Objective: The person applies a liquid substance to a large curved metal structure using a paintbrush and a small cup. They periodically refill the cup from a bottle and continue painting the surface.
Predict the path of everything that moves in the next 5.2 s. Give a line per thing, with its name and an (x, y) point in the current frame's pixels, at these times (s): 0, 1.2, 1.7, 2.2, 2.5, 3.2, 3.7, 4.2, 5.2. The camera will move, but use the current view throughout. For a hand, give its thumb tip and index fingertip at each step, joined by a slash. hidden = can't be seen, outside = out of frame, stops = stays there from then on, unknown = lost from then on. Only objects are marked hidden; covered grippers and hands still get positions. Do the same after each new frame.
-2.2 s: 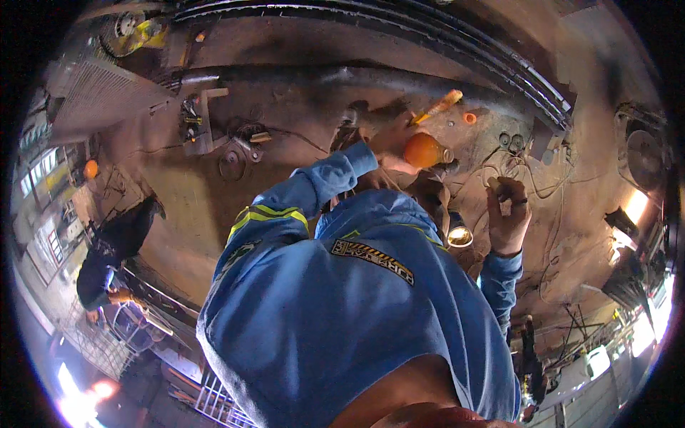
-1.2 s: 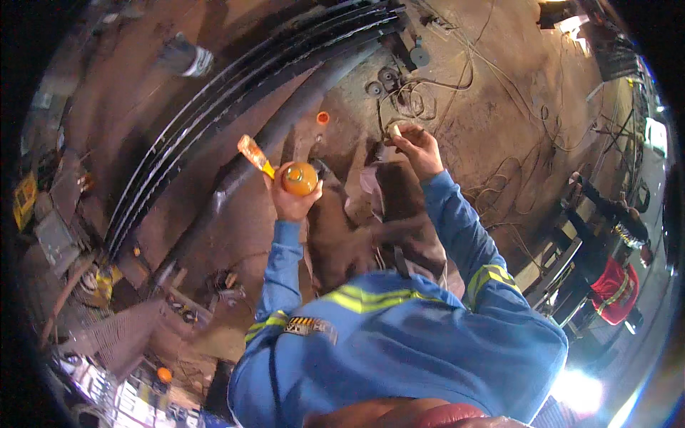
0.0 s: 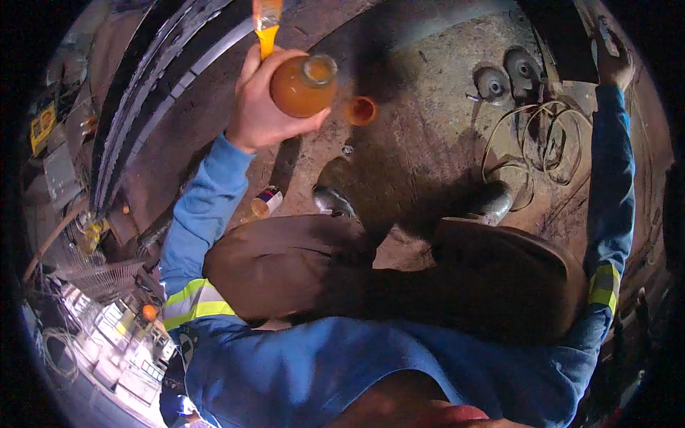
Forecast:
glass bottle of amber liquid: (304, 85) (325, 121) (323, 122) (323, 122) (325, 120) (319, 120) (323, 120) (321, 121) (328, 120)
yellow-handled paintbrush: (267, 34) (317, 82) (315, 81) (316, 79) stops
cork bottle stopper: hidden hidden hidden hidden hidden (480, 105) (473, 110) (471, 115) (475, 119)
left hand: (317, 113)/(310, 62) (300, 145)/(299, 111) (296, 148)/(298, 110) (295, 146)/(299, 108) (295, 149)/(302, 106) (285, 149)/(295, 104) (290, 151)/(297, 105) stops

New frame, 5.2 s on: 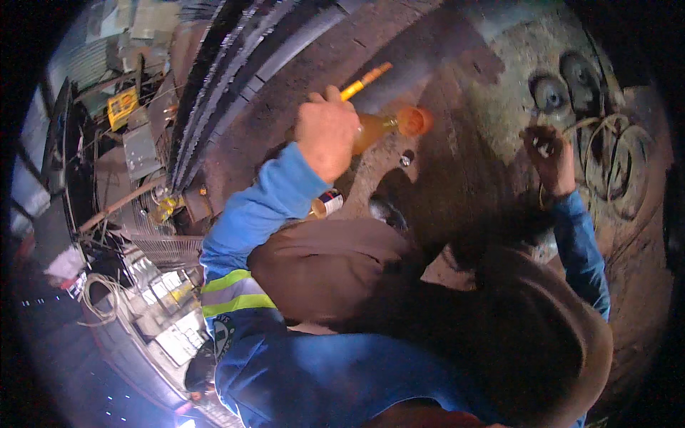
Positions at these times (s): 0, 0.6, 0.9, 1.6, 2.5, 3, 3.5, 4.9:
cork bottle stopper: (528, 135) (518, 135) (522, 136) (514, 141) (514, 149) stops
right hand: (526, 137)/(528, 131) (522, 140)/(523, 132) (522, 141)/(525, 132) (517, 145)/(517, 133) (517, 157)/(518, 144) stops

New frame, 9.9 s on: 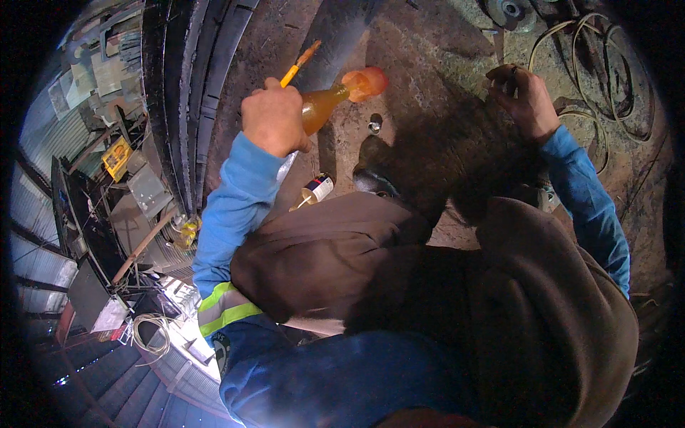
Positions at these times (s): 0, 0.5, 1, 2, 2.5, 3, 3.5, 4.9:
glass bottle of amber liquid: (318, 108) (317, 109) (316, 109) (303, 119) (291, 127) (300, 127) (345, 118) (353, 113)
yellow-handled paintbrush: (293, 70) (293, 71) (291, 70) (273, 80) (259, 90) (268, 96) (311, 99) (319, 97)
cork bottle stopper: (491, 83) (491, 84) (492, 85) (489, 90) (488, 90) (483, 93) (456, 81) (439, 73)
left hand: (297, 144)/(285, 104) (298, 145)/(284, 103) (297, 146)/(283, 104) (289, 158)/(270, 117) (277, 169)/(259, 129) (291, 164)/(270, 126) (361, 141)/(330, 114) (369, 131)/(338, 105)
right hand: (494, 89)/(492, 74) (494, 90)/(491, 75) (495, 91)/(492, 76) (491, 97)/(488, 79) (491, 96)/(487, 81) (482, 100)/(480, 85) (466, 90)/(461, 71) (450, 86)/(450, 66)

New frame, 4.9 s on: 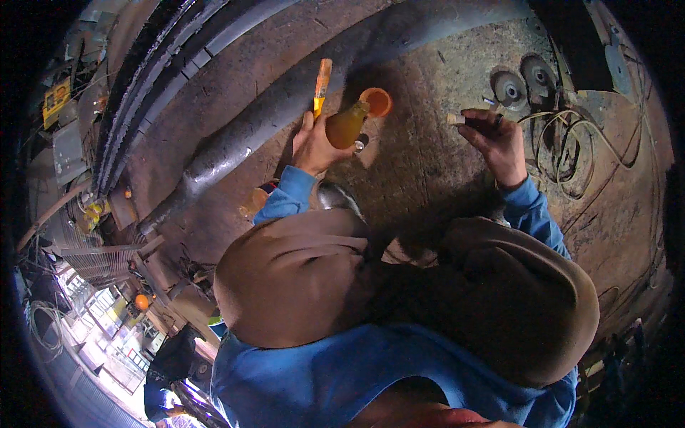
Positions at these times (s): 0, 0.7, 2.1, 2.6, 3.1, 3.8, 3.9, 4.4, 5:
glass bottle of amber liquid: (346, 126) (306, 111) (361, 103) (339, 96) (191, 216) (218, 224) (218, 223) (221, 223) (221, 233)
yellow-handled paintbrush: (319, 98) (258, 96) (288, 72) (259, 81) (169, 234) (183, 226) (184, 225) (187, 223) (174, 237)
cork bottle stopper: (455, 119) (455, 84) (375, 76) (342, 56) (163, 224) (201, 231) (201, 230) (206, 233) (207, 247)
left hand: (355, 148)/(333, 114) (321, 136)/(289, 113) (351, 137)/(313, 92) (333, 131)/(292, 93) (198, 205)/(184, 213) (290, 253)/(282, 243) (289, 251)/(282, 242) (293, 251)/(284, 239) (277, 236)/(275, 224)
right hand: (462, 131)/(464, 116) (462, 99)/(460, 80) (370, 110)/(352, 74) (329, 126)/(296, 69) (412, 136)/(422, 111) (395, 120)/(406, 97) (396, 119)/(407, 96) (394, 118)/(406, 96) (387, 121)/(398, 97)

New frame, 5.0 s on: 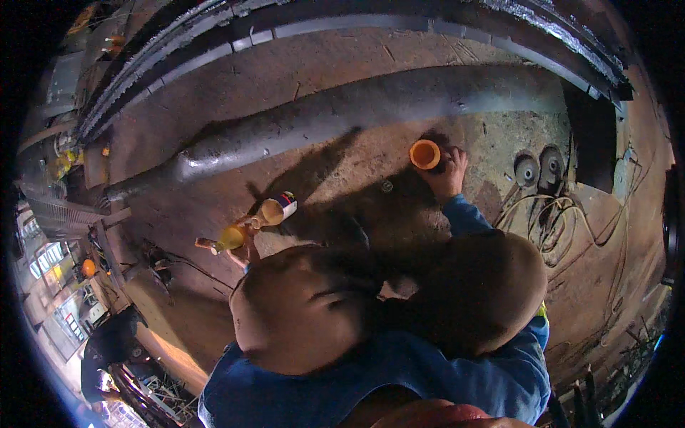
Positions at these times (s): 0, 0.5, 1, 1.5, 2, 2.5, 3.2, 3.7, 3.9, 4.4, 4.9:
glass bottle of amber liquid: (233, 236) (253, 234) stops
yellow-handled paintbrush: (211, 245) (275, 259) (263, 270) (205, 282) (147, 214) (581, 25) (534, 85) (505, 54) (484, 37) (497, 64) (493, 40)
small orange cup: (425, 154) (432, 155) (430, 155) (430, 154) (460, 141) (583, 82) (547, 112) (533, 99) (538, 98) (543, 100) (549, 85)
left hand: (359, 277)/(356, 263) (390, 285)/(394, 264) (369, 273)/(369, 246) (260, 277)/(246, 260) (160, 236)/(146, 231) unknown
right hand: (419, 167)/(437, 149) (429, 167)/(438, 143) (425, 167)/(433, 143) (419, 165)/(431, 140) (442, 158)/(456, 130) (515, 97)/(532, 49) (505, 124)/(518, 82) (499, 118)/(513, 81) (502, 116)/(514, 82) (506, 118)/(524, 84) (513, 106)/(531, 74)

